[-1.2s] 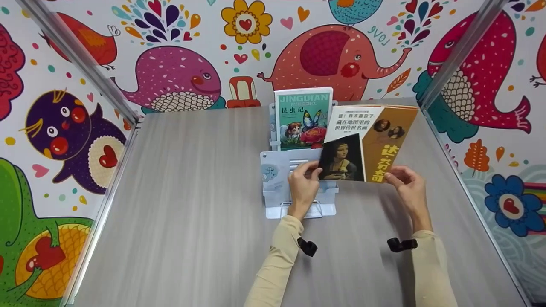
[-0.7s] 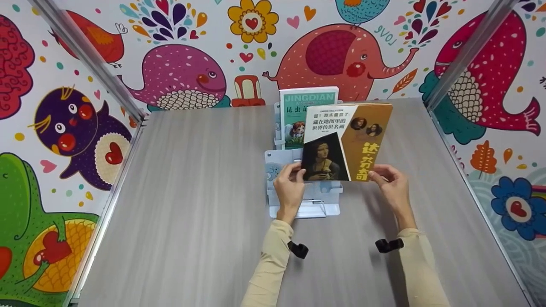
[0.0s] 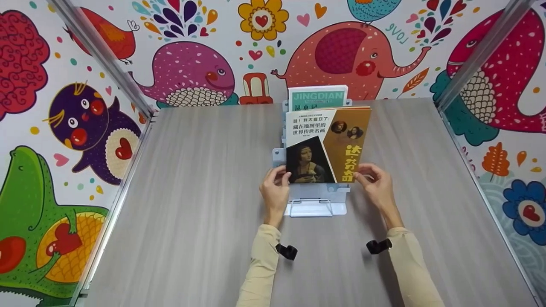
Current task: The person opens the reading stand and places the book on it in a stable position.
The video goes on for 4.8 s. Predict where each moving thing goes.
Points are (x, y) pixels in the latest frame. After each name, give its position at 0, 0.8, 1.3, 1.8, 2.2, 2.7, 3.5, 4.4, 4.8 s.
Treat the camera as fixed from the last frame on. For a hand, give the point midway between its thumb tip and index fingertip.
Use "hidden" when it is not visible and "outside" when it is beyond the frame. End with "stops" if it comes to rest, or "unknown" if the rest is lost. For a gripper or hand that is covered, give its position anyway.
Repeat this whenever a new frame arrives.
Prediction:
white and ochre Da Vinci art book: (326, 146) (314, 155) (313, 158) (313, 163) (312, 167) (314, 171) (313, 171) (291, 171) (275, 171)
pale blue reading stand: (311, 183) (311, 183) (311, 183) (311, 183) (311, 183) (311, 183) (311, 183) (291, 184) (275, 183)
left hand: (287, 173) (280, 182) (280, 183) (279, 184) (279, 184) (279, 183) (272, 199) (257, 201) (242, 200)
right hand: (355, 176) (347, 183) (346, 185) (347, 184) (347, 185) (348, 184) (346, 200) (327, 200) (311, 198)

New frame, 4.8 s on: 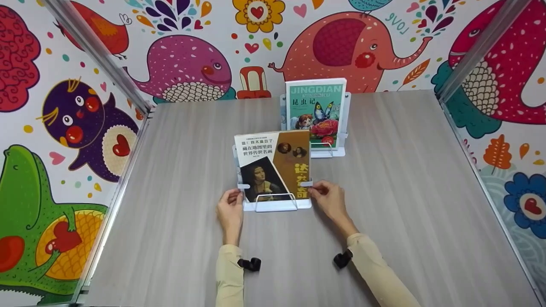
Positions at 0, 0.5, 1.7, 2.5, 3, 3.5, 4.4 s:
white and ochre Da Vinci art book: (273, 166) (255, 166) (238, 149) (238, 133) (239, 128) stops
pale blue reading stand: (273, 178) (256, 177) (239, 161) (241, 145) (241, 139) (241, 137) (243, 135)
left hand: (240, 196) (225, 198) (213, 187) (217, 171) (218, 165) (219, 161) (220, 161)
right hand: (310, 193) (293, 191) (274, 179) (271, 173) (271, 168) (270, 166) (271, 163)

